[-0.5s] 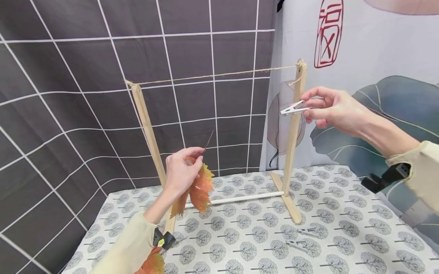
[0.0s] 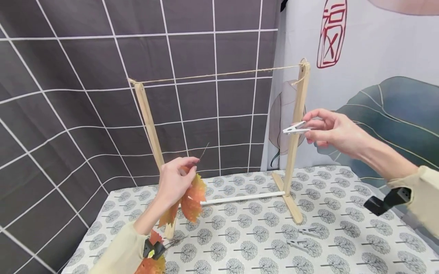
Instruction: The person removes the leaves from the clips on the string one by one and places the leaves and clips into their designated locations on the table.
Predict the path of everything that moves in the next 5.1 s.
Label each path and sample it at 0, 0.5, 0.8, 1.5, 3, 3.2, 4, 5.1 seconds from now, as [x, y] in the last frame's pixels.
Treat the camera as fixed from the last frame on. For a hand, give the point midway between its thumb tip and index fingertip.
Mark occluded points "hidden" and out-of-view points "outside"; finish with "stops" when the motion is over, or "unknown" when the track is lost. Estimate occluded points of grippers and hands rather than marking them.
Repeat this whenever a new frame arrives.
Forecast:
orange artificial maple leaf: [189, 199] [176, 214] [166, 225] [151, 241] [133, 254] [131, 256] stops
white plastic clothespin: [296, 129] [292, 152] [293, 166] [306, 196] hidden hidden [323, 246] hidden
left hand: [199, 165] [186, 178] [179, 188] [169, 206] [164, 233] [164, 237] [165, 244] [165, 247]
right hand: [308, 130] [305, 155] [305, 169] [317, 200] unknown

